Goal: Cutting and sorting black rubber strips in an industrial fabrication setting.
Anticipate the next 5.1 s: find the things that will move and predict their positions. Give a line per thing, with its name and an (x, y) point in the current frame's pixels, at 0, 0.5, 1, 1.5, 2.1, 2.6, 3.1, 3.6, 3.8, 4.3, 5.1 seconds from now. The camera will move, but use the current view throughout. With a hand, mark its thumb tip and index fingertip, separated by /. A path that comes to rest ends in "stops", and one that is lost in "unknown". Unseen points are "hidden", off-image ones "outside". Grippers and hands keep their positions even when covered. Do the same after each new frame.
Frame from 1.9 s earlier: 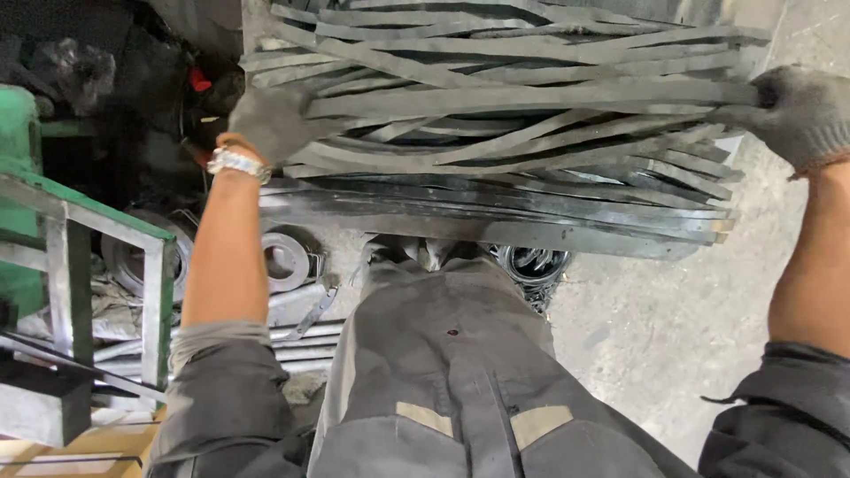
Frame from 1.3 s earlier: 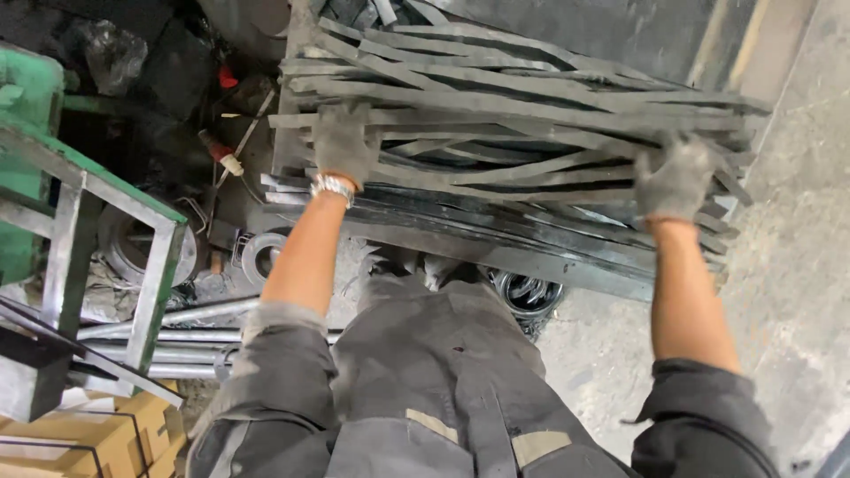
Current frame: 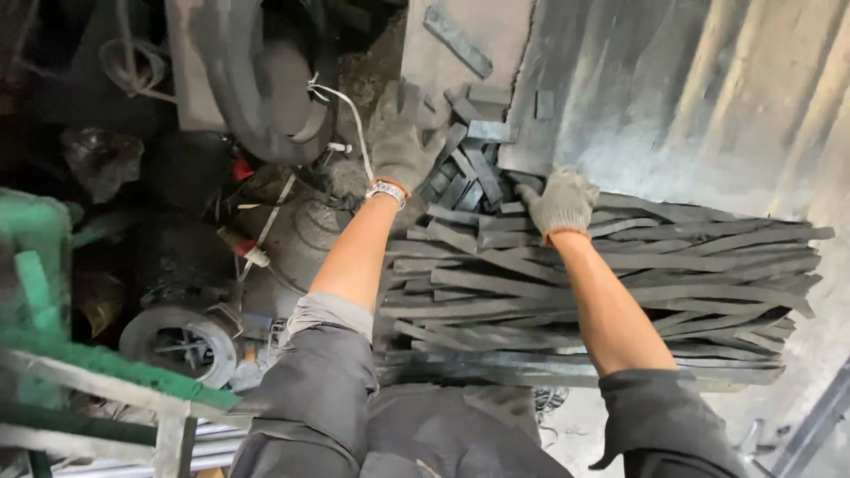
medium-length black rubber strip: hidden (537, 160) (504, 96) (494, 55) (494, 55) (534, 118) (586, 180) stops
bunch of short rubber offcuts: (471, 133) (471, 133) (471, 133) (471, 133) (471, 133) (471, 133) (471, 133) (458, 90) (463, 51) (466, 77) (466, 77)
handful of short rubber offcuts: (458, 190) (458, 190) (458, 190) (458, 190) (458, 190) (458, 190) (458, 190) (458, 190) (458, 190) (466, 168) (477, 174)
left hand: (445, 132)/(409, 85) (475, 78)/(461, 36) (454, 81)/(442, 42) (454, 80)/(440, 37) (452, 82)/(438, 43) (459, 84)/(440, 39) (456, 174)/(451, 117) (452, 132)/(446, 76) (447, 80)/(453, 26) (454, 179)/(438, 125) (468, 190)/(454, 164)
right hand: (518, 189)/(562, 179) (509, 183)/(532, 149) (500, 59)/(523, 76) (529, 97)/(552, 85) (510, 28)/(511, 31) (560, 135)/(568, 124) (477, 189)/(508, 172) (461, 122)/(476, 124) (471, 75)/(489, 79) (477, 187)/(520, 178) (491, 185)/(505, 166)

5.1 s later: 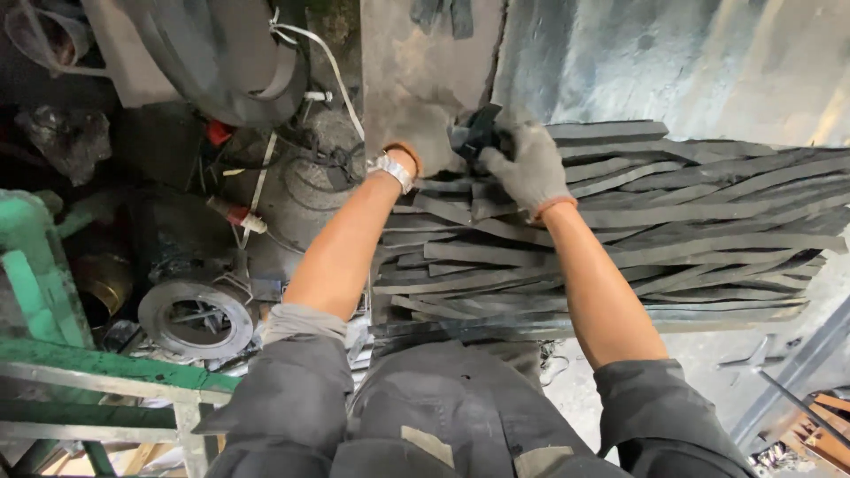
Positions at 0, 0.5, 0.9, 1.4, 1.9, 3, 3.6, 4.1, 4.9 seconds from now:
handful of short rubber offcuts: (471, 135) (441, 46) (448, 48) (448, 48) (448, 48) (448, 48) (448, 48) (448, 48) hidden
small black rubber scraps: hidden (495, 141) (495, 141) (522, 156) (502, 146) (522, 153) (475, 142) (476, 135) (450, 39)
left hand: (461, 159)/(443, 128) (443, 17)/(429, 17) (496, 115)/(490, 112) (512, 147)/(543, 125) (478, 140)/(510, 133) (510, 178)/(532, 141) (467, 80)/(483, 66) (486, 153)/(451, 126) (487, 50)/(464, 35)
right hand: (486, 154)/(503, 127) (531, 146)/(543, 129) (501, 161)/(504, 140) (533, 215)/(543, 202) (536, 216)/(546, 203) (523, 211)/(537, 205) (523, 206)/(535, 197) (520, 203)/(532, 196) (524, 197)/(531, 189)

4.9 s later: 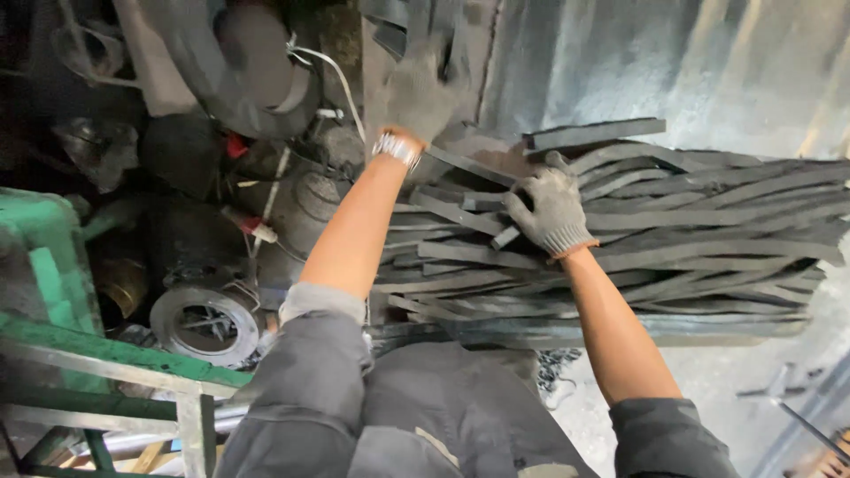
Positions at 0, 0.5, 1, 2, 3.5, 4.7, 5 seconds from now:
small black rubber scraps: (438, 56) (425, 53) (433, 86) (446, 77) hidden hidden hidden
left hand: (471, 66)/(451, 53) (438, 58)/(428, 29) (456, 118)/(453, 92) (452, 172)/(447, 163) (398, 410)/(391, 395) outside outside
right hand: (508, 199)/(517, 193) (504, 195)/(510, 190) (503, 191)/(507, 190) (542, 185)/(544, 169) (494, 367)/(492, 348) outside outside

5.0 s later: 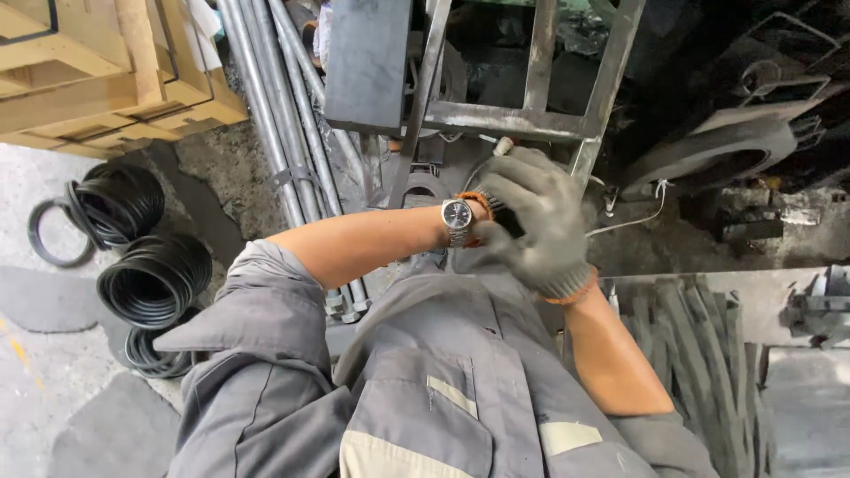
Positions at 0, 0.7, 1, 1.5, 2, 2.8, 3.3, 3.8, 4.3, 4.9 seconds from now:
left hand: (521, 210)/(519, 203) (425, 59)/(391, 28) (408, 38)/(365, 5) (406, 38)/(364, 14) (407, 36)/(369, 12) (405, 39)/(368, 12) (401, 37)/(364, 18) (391, 35)/(349, 13) (386, 159)/(368, 128) (301, 379)/(317, 385)
right hand: (477, 217)/(493, 176) (533, 146)/(531, 141) (564, 97)/(557, 118) (577, 84)/(571, 106) (577, 85)/(571, 107) (576, 84)/(569, 108) (575, 86)/(572, 106) (571, 80)/(565, 94) (515, 119)/(527, 127) (322, 277)/(322, 263)

